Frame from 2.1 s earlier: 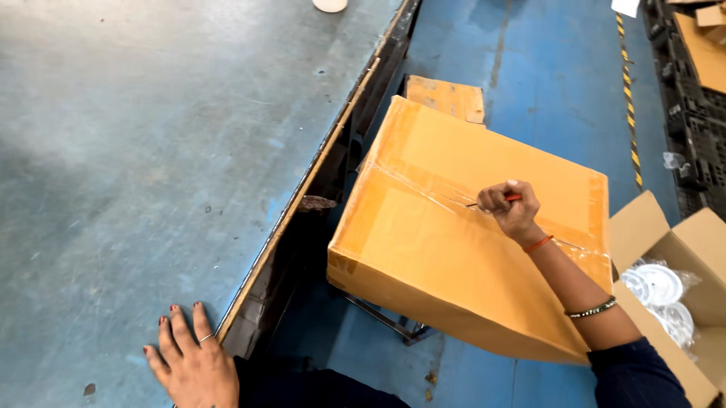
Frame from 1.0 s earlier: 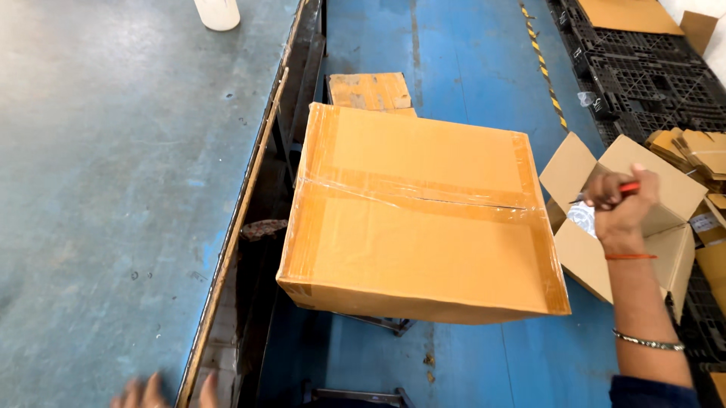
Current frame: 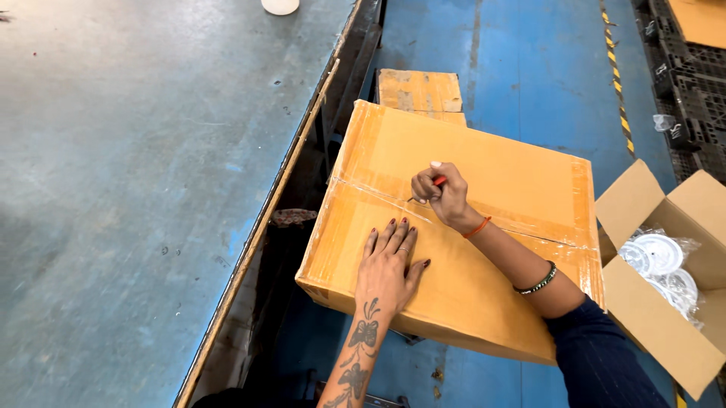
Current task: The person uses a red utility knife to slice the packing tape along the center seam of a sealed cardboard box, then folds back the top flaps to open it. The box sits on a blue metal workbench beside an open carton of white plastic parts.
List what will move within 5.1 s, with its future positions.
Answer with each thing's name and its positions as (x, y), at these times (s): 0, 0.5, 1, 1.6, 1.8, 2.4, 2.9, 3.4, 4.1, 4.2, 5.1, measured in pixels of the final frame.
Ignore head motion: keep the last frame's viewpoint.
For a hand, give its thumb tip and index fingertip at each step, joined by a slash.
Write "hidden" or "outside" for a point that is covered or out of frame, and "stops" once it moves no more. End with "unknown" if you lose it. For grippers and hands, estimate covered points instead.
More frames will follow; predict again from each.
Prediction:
red-handled screwdriver-like cutting tool: (430, 187) (420, 182) (447, 195) (644, 254) (700, 298) (506, 200) (467, 210) (498, 205) (484, 212) (490, 209) (605, 245)
left hand: (427, 261)/(411, 227) (428, 262)/(414, 227) (430, 262)/(415, 228) (426, 265)/(411, 232) (424, 264)/(410, 231) (420, 258)/(410, 229) (416, 263)/(406, 234) (457, 240)/(453, 222) (462, 242)/(458, 230) (461, 242)/(455, 232) (454, 249)/(456, 234)
right hand: (436, 159)/(443, 190) (423, 152)/(432, 183) (461, 172)/(463, 198) (666, 228)/(654, 259) (684, 276)/(695, 308) (527, 165)/(514, 203) (465, 187)/(480, 213) (513, 175)/(507, 207) (500, 182)/(496, 215) (502, 181)/(497, 215) (636, 219)/(620, 251)

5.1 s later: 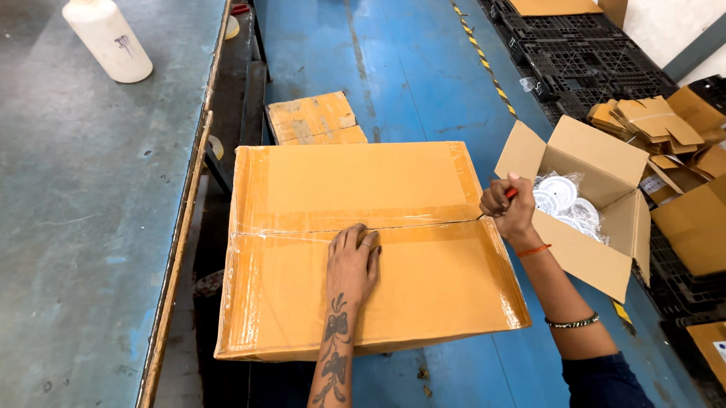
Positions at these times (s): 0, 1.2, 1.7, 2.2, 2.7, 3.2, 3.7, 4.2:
red-handled screwdriver-like cutting tool: (501, 201) (617, 223) (544, 213) (516, 214) (524, 220) (530, 218) (539, 215) (572, 217)
right hand: (516, 171)/(515, 202) (655, 208)/(625, 239) (553, 191)/(541, 217) (537, 186)/(530, 216) (540, 201)/(528, 227) (545, 196)/(534, 221) (564, 193)/(547, 220) (594, 198)/(569, 225)

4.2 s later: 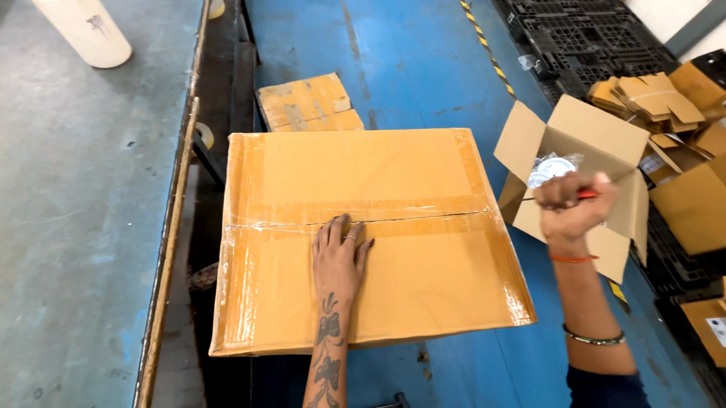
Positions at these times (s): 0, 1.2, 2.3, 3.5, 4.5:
red-handled screwdriver-like cutting tool: (571, 196) (423, 153) (286, 188) (236, 185) (253, 180)
large taped cardboard box: (364, 232) (378, 232) (385, 227) (384, 216) (380, 213)
left hand: (369, 242)/(359, 225) (306, 253)/(279, 231) (292, 243)/(274, 228) stops
right hand: (594, 176)/(568, 205) (438, 126)/(436, 155) (278, 151)/(294, 182) (219, 148)/(243, 181) (243, 142)/(261, 174)

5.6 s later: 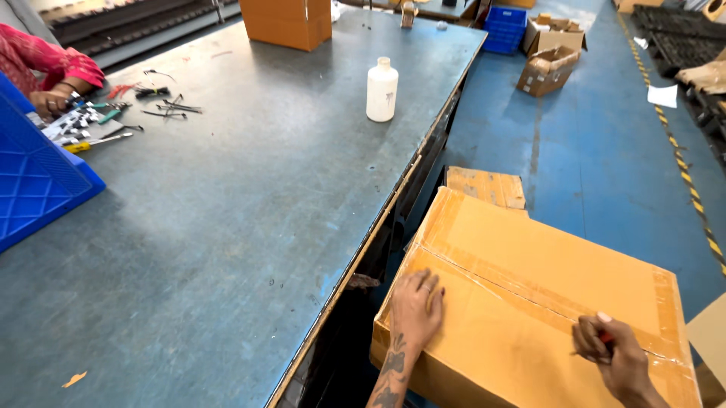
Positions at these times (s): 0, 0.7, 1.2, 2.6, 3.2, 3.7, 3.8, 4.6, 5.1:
red-handled screwdriver-like cutting tool: (598, 341) (278, 284) (253, 301) (235, 304) (231, 312) (231, 321) (231, 321) (231, 321) (235, 315)
large taped cardboard box: (533, 312) (528, 299) (533, 295) (527, 292) (526, 294) (531, 310) (530, 312) (540, 305) (509, 290)
left hand: (443, 290)/(437, 278) (274, 320)/(283, 311) (246, 324)/(253, 317) (233, 326)/(237, 318) (272, 319)/(261, 305) (504, 354)/(477, 310) (508, 361)/(476, 310) (507, 353)/(486, 309) (237, 305)/(212, 307)
right hand: (604, 316)/(608, 348) (489, 306)/(497, 277) (495, 288)/(510, 283) (484, 273)/(509, 299) (481, 269)/(503, 298) (488, 272)/(504, 298) (490, 272)/(505, 293) (503, 275)/(511, 287) (496, 272)/(510, 287)

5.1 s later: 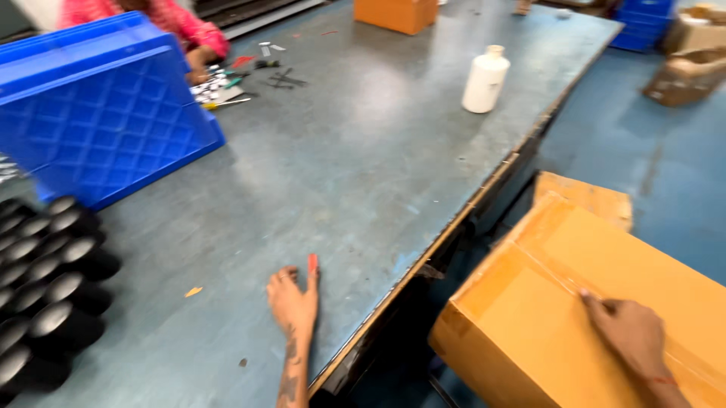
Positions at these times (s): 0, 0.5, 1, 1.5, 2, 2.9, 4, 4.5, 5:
red-handled screwdriver-like cutting tool: (313, 275) (312, 271) (314, 269) (303, 266) (400, 271) (449, 247) (441, 248) (456, 256) (454, 275)
large taped cardboard box: (596, 317) (637, 356) (635, 354) (630, 357) (619, 352) stops
left hand: (316, 267)/(295, 264) (313, 272)/(305, 266) (313, 270)/(308, 263) (303, 281)/(300, 255) (393, 265)/(403, 286) (438, 239)/(441, 262) (435, 243)/(439, 263) (445, 247)/(447, 267) (446, 259)/(446, 278)
right hand: (583, 295)/(597, 315) (501, 258)/(525, 246) (518, 245)/(542, 255) (504, 275)/(522, 295) (517, 279)/(536, 310) (524, 296)/(530, 318) (519, 294)/(522, 312) stops

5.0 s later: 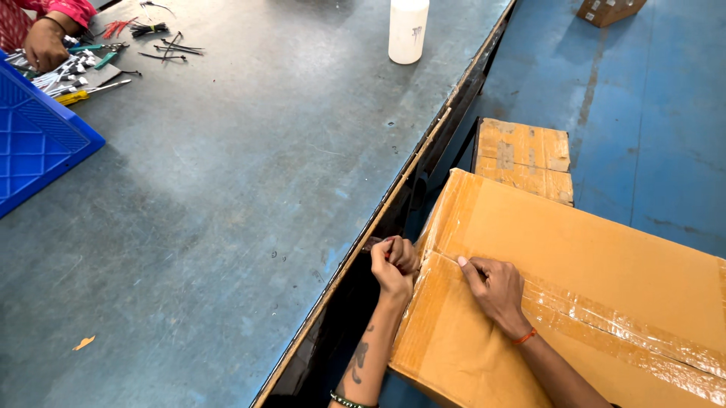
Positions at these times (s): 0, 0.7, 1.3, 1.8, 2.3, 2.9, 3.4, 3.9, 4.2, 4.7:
red-handled screwdriver-like cutting tool: (396, 255) (372, 238) (395, 251) (392, 249) (384, 241) (368, 268) (389, 235) (373, 274) (345, 333) hidden
left hand: (387, 237)/(389, 257) (362, 225)/(367, 244) (386, 233)/(388, 253) (383, 238)/(384, 258) (376, 233)/(379, 252) (357, 247)/(359, 268) (377, 216)/(380, 238) (367, 254)/(367, 279) (343, 294)/(345, 316) (406, 341)/(393, 346)

